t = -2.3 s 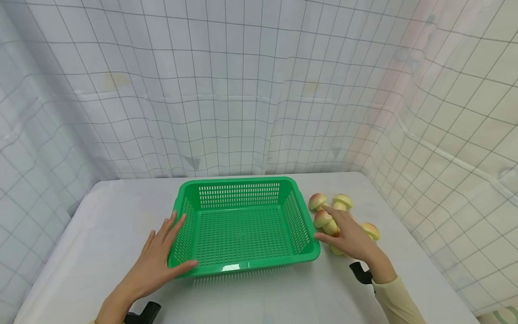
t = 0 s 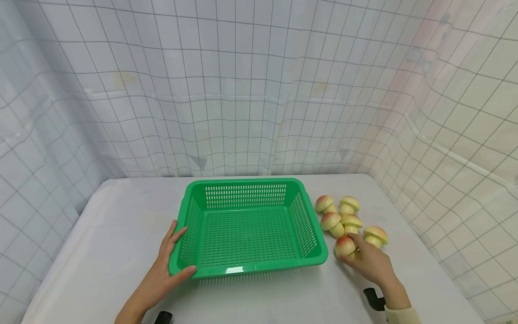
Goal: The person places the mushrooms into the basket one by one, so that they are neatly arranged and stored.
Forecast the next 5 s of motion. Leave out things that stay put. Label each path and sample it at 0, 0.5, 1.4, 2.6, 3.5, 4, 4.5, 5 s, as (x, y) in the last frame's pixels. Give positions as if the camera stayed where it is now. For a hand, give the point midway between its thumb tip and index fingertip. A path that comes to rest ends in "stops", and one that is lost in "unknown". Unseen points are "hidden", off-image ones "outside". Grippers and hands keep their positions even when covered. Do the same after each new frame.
yellow toy mushroom with reddish cap: (346, 248) (346, 245) (345, 228) (324, 208) (293, 201) (276, 199) (257, 197) (241, 199)
right hand: (334, 244) (334, 240) (335, 223) (312, 203) (281, 199) (263, 196) (246, 194) (229, 197)

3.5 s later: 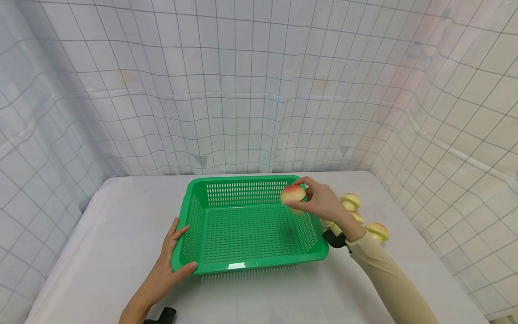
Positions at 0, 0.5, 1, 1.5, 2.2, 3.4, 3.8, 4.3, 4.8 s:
yellow toy mushroom with reddish cap: (294, 198) (276, 196) (258, 194) (242, 196) (226, 204) (222, 213) stops
right hand: (282, 196) (264, 193) (247, 191) (230, 194) (213, 201) (209, 209) stops

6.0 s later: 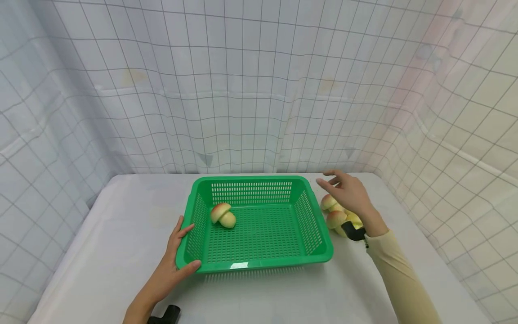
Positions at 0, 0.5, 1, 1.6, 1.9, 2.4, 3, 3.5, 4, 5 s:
yellow toy mushroom with reddish cap: (380, 239) (380, 239) (380, 239) (377, 237) (375, 236) (373, 234) (374, 235) (376, 232) (374, 220) (343, 206)
right hand: (311, 178) (364, 207) (382, 221) (379, 233) (374, 231) (369, 227) (370, 229) (373, 226) (369, 216) (334, 202)

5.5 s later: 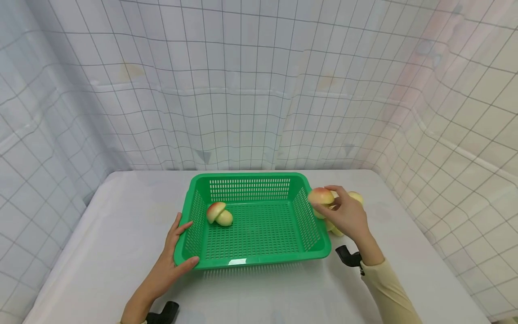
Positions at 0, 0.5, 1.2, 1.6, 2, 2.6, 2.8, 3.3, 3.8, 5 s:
yellow toy mushroom with reddish cap: (321, 202) (308, 200) (289, 197) (276, 195) (265, 198) (256, 203) (255, 204) (252, 207) stops
right hand: (312, 196) (298, 196) (278, 192) (265, 191) (253, 193) (244, 198) (242, 200) (239, 202) (237, 203) (252, 191)

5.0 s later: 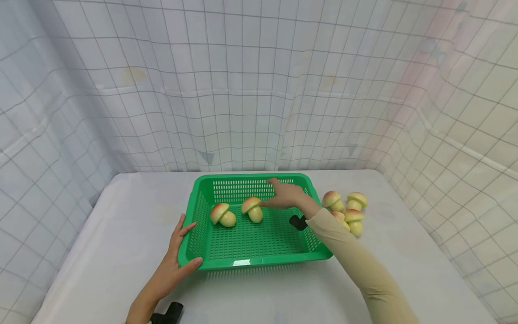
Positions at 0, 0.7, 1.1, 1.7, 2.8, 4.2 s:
right hand: (255, 192) (321, 172) (348, 185) (351, 208) (348, 214) (349, 216)

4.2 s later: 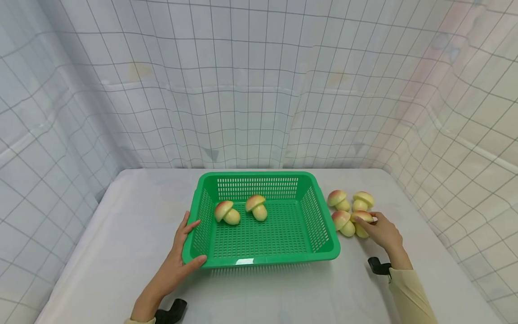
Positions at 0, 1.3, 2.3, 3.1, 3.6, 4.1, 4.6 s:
yellow toy mushroom with reddish cap: (363, 223) (373, 215) (359, 207) (332, 201) (318, 198) (309, 200) (297, 198)
right hand: (354, 216) (366, 208) (353, 200) (325, 193) (309, 193) (298, 194) (285, 193)

